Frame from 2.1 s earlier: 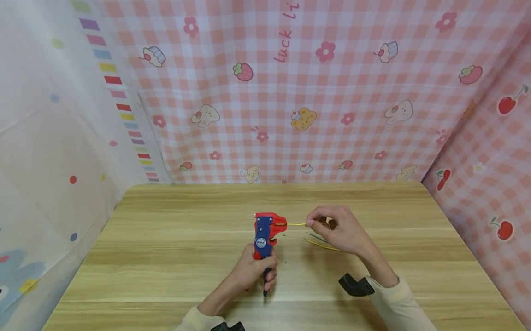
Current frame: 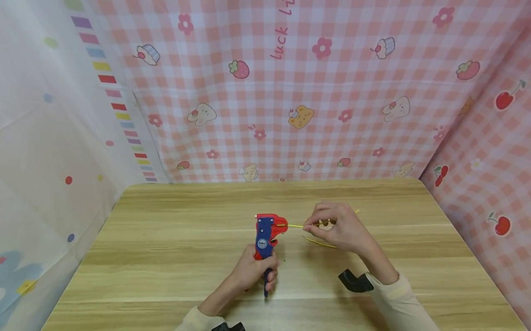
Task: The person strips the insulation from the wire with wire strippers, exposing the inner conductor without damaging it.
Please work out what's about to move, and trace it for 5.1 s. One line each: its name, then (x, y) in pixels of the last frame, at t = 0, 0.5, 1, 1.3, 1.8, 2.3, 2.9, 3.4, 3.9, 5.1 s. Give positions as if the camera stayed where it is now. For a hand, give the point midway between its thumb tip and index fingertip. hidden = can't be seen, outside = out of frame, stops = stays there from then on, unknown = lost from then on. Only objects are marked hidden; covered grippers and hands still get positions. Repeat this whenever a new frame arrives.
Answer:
red and blue wire stripper: (263, 245) (264, 243) (265, 242) (265, 243) (257, 237) (254, 235) (249, 234) (243, 236) stops
yellow wire: (303, 226) (302, 227) (304, 227) (305, 228) (320, 216) (320, 212) (325, 211) (327, 212) (329, 216) (327, 229)
left hand: (275, 257) (275, 256) (276, 256) (276, 256) (270, 249) (269, 245) (265, 243) (259, 245) stops
right hand: (301, 227) (301, 227) (303, 228) (304, 228) (318, 216) (318, 212) (323, 210) (325, 212) (326, 214) (325, 226)

